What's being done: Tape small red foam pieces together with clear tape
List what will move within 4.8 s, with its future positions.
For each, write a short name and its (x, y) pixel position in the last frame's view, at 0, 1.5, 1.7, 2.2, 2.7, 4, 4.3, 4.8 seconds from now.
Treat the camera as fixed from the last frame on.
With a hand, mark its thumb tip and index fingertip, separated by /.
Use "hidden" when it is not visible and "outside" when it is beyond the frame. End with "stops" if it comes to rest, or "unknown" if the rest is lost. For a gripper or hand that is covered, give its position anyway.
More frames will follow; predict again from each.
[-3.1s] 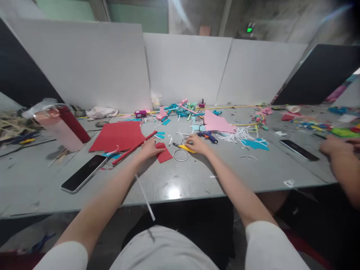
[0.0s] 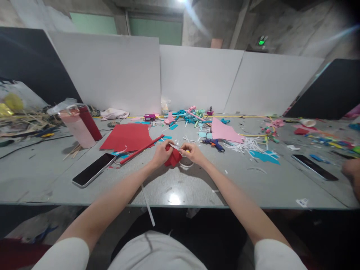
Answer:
right hand: (179, 151)/(181, 153) (178, 151)/(181, 153) (178, 149)/(182, 153) (180, 151)/(182, 153) (178, 151)/(182, 153) (179, 148)/(185, 154) (179, 149)/(184, 156) (184, 143)/(181, 149)

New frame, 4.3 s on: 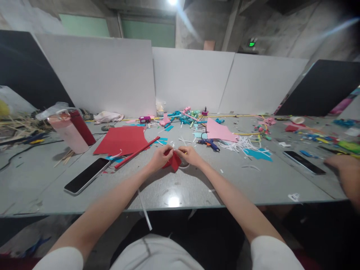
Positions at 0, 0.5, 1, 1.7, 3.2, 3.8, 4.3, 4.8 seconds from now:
small red foam piece: (175, 160) (174, 160) (175, 163) (169, 157) (170, 154) (174, 154) stops
left hand: (172, 151)/(174, 153) (171, 150)/(171, 152) (172, 151)/(172, 154) (168, 147)/(169, 150) (170, 149)/(173, 148) (172, 150)/(175, 145) (174, 152)/(175, 149) (173, 149)/(173, 147)
right hand: (175, 151)/(180, 157) (180, 144)/(177, 151) (176, 150)/(171, 149) (178, 147)/(180, 149) (176, 150)/(176, 151) (175, 146)/(177, 148) stops

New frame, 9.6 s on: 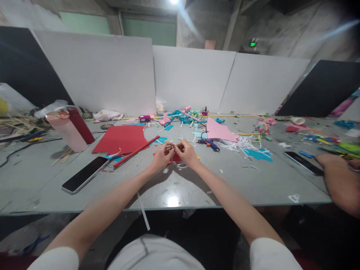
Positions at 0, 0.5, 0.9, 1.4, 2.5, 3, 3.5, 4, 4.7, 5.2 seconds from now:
small red foam piece: (175, 156) (175, 156) (175, 156) (173, 153) (170, 149) (170, 149) (171, 149) (172, 150) (171, 150) (170, 157)
left hand: (176, 149)/(174, 147) (173, 152)/(174, 147) (174, 147)/(174, 147) (171, 145)/(172, 144) (164, 140)/(164, 139) (165, 141)/(164, 139) (166, 141)/(166, 139) (167, 141)/(166, 139) (166, 141)/(165, 139) (163, 136)/(168, 144)
right hand: (174, 147)/(177, 149) (175, 147)/(177, 150) (174, 147)/(177, 150) (174, 147)/(174, 146) (182, 143)/(185, 147) (182, 144)/(186, 147) (183, 144)/(186, 147) (182, 144)/(181, 141) (181, 145)/(178, 146) (181, 150)/(179, 153)

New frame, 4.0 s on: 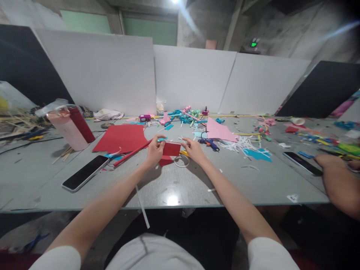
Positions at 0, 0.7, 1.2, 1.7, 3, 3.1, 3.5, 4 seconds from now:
small red foam piece: (172, 149) (171, 149) (170, 156) (169, 161) (167, 167) stops
right hand: (182, 143)/(181, 140) (181, 145)/(178, 145) (181, 149)/(179, 152) (179, 154)/(177, 156) (176, 157)/(174, 156) stops

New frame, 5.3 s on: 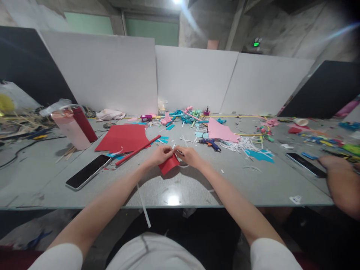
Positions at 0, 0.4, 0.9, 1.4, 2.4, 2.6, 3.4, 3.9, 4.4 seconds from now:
small red foam piece: (169, 164) (169, 161) (169, 158) (170, 157) (170, 157) (170, 157) (164, 155) (168, 157) (172, 160)
left hand: (174, 152)/(172, 156) (174, 149)/(173, 154) (176, 149)/(174, 152) (176, 148)/(174, 151) (177, 148)/(174, 152) (176, 147)/(173, 151) (168, 144)/(166, 147) (172, 146)/(170, 145) (177, 149)/(174, 149)
right hand: (176, 153)/(174, 153) (175, 152)/(173, 152) (176, 151)/(173, 150) (177, 151)/(174, 150) (177, 151)/(175, 150) (177, 151)/(176, 150) (182, 147)/(179, 136) (175, 151)/(180, 156) (176, 149)/(176, 153)

